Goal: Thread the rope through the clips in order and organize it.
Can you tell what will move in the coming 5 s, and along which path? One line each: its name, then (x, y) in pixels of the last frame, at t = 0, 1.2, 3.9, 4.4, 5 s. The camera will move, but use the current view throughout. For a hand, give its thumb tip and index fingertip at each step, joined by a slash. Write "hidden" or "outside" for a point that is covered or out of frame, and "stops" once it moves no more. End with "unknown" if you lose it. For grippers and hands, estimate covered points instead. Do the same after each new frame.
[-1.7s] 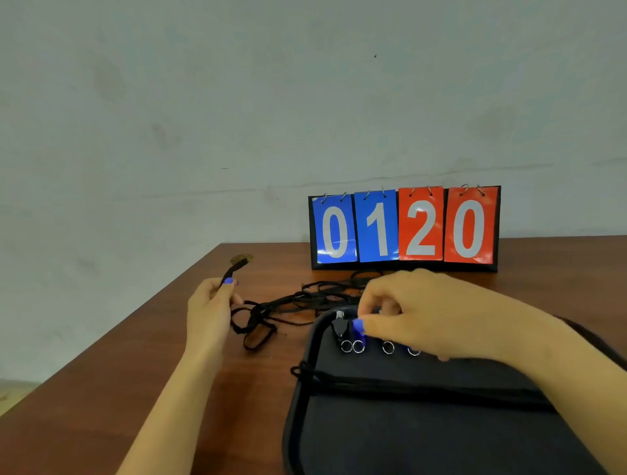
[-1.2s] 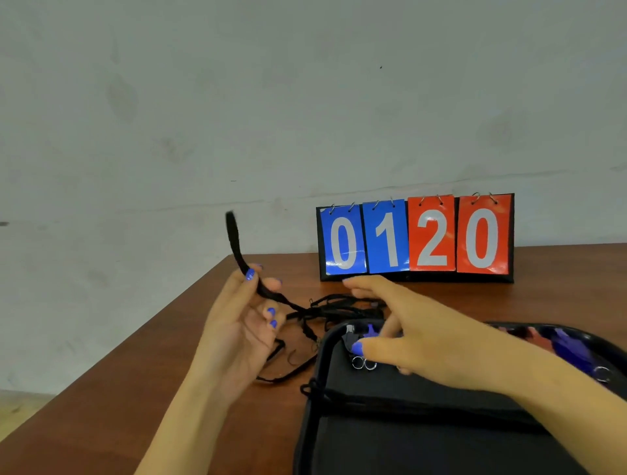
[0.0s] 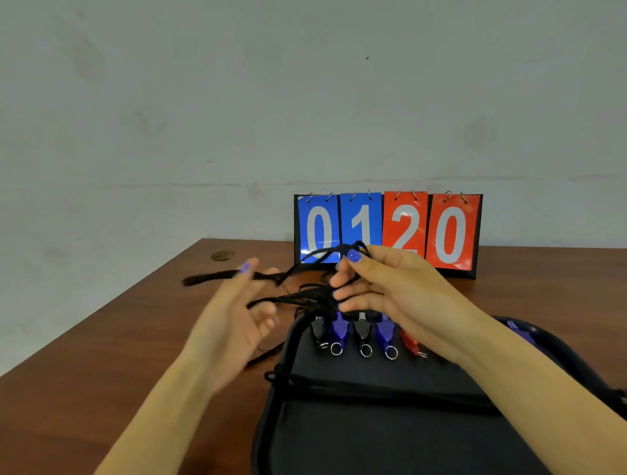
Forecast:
black lanyard cord: (309, 261) (335, 246) (432, 390) (436, 391) (428, 387)
left hand: (264, 267)/(269, 256) (221, 293)/(211, 284) (291, 319)/(270, 352) (287, 344)/(269, 361) (279, 334)/(271, 345)
right hand: (343, 257)/(331, 270) (434, 190)/(428, 207) outside outside (622, 359)/outside

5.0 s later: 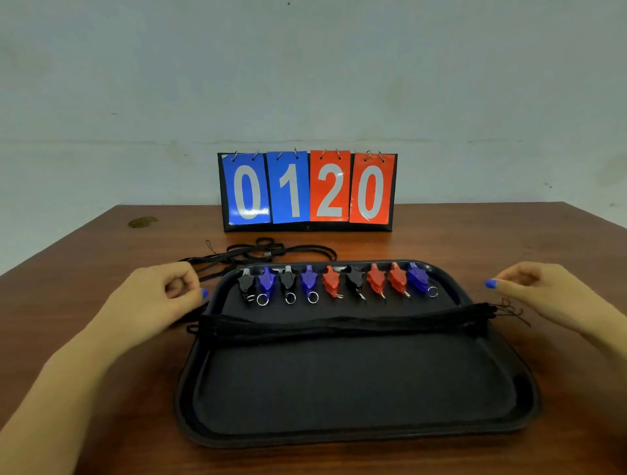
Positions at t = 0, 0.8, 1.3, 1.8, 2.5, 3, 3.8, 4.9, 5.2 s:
black lanyard cord: hidden hidden hidden hidden hidden (190, 267) (171, 268) (225, 279) (219, 273)
black lanyard cord: hidden (167, 290) (170, 273) (107, 272) (136, 298) stops
left hand: (203, 290)/(193, 300) (140, 283)/(146, 276) (144, 290)/(148, 293) (1, 277)/(2, 271) (120, 269)/(130, 249) (130, 292)/(133, 280) (98, 273)/(109, 271) (284, 331)/(296, 331) (256, 321)/(267, 305)
right hand: (484, 281)/(490, 287) (273, 320)/(278, 321) (284, 313)/(287, 316) (284, 314)/(286, 318) (283, 317)/(285, 320) (284, 317)/(286, 320) (283, 315)/(285, 318) (272, 298)/(265, 329) (272, 312)/(269, 330)

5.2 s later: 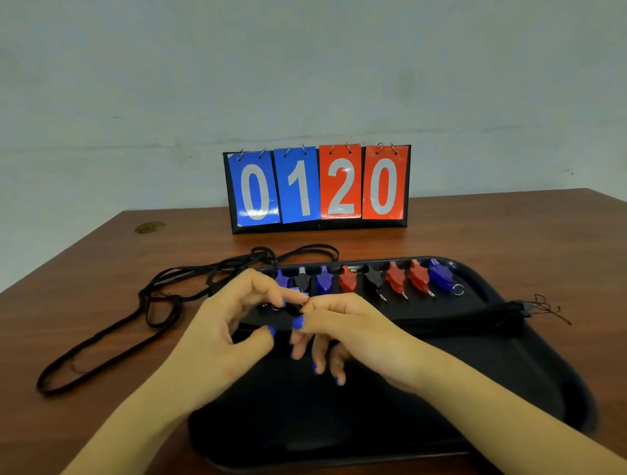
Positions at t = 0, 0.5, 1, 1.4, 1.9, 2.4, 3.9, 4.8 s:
black lanyard cord: (230, 279) (259, 293) (279, 243) (352, 260) (369, 303) (371, 325) hidden hidden
black lanyard cord: hidden hidden (306, 249) (306, 249) (306, 249) (306, 249) (226, 281) (159, 247)
left hand: (274, 332)/(285, 313) (271, 298)/(281, 276) (198, 270)/(210, 265) (234, 280)/(218, 321) (231, 299)/(239, 299) (238, 311)/(246, 303) (182, 285)/(171, 298) (172, 243)/(180, 245)
right hand: (290, 320)/(288, 340) (317, 274)/(315, 302) (435, 203)/(431, 210) (497, 190)/(504, 204) (505, 261)/(554, 281) (503, 289)/(539, 303) (285, 254)/(273, 250) (147, 213)/(141, 216)

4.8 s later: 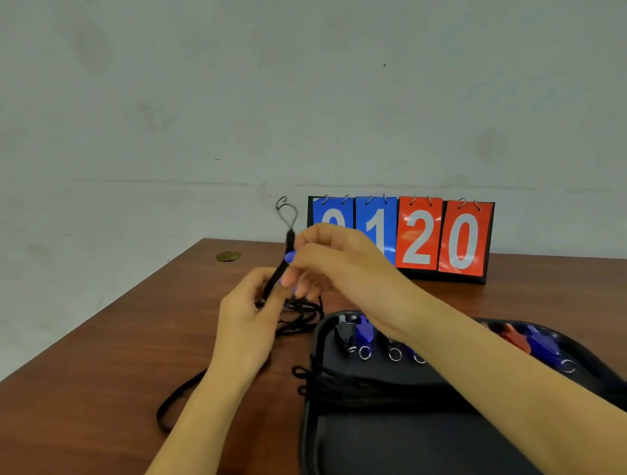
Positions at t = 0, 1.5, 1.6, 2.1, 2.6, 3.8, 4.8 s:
black lanyard cord: (274, 284) hidden hidden hidden hidden (493, 393) hidden

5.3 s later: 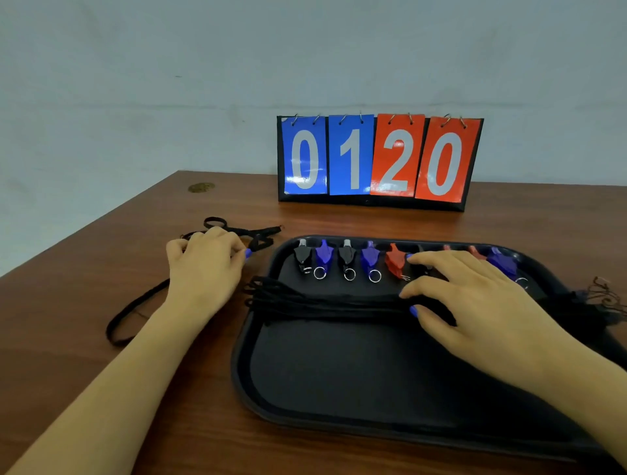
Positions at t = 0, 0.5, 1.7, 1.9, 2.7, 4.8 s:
black lanyard cord: (230, 233) (278, 242) (261, 247) (280, 250) (325, 276) hidden
left hand: (243, 239)/(246, 248) (275, 220)/(283, 231) (351, 286)/(351, 279) (372, 328)/(383, 313) (326, 269)/(330, 266) unknown
right hand: (417, 322)/(402, 307) (401, 317)/(379, 284) (394, 288)/(362, 279) (367, 299)/(344, 310) (377, 317)/(362, 319) unknown

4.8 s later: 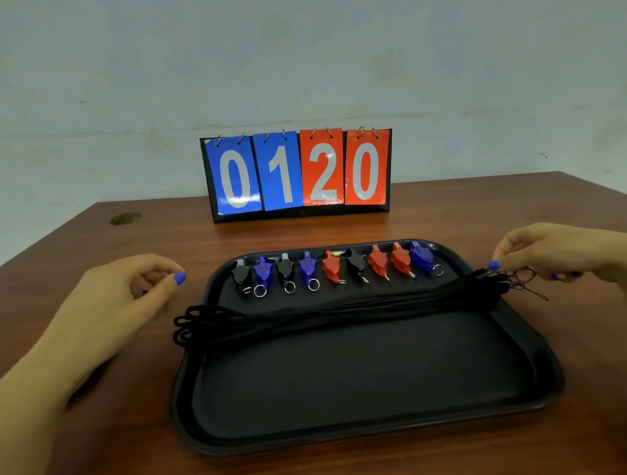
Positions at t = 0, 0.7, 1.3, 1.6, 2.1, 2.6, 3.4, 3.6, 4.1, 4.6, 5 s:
black lanyard cord: (95, 323) (95, 323) (95, 323) (95, 323) (95, 323) (95, 323) (139, 298) (141, 300) (160, 262) (247, 316) (242, 299)

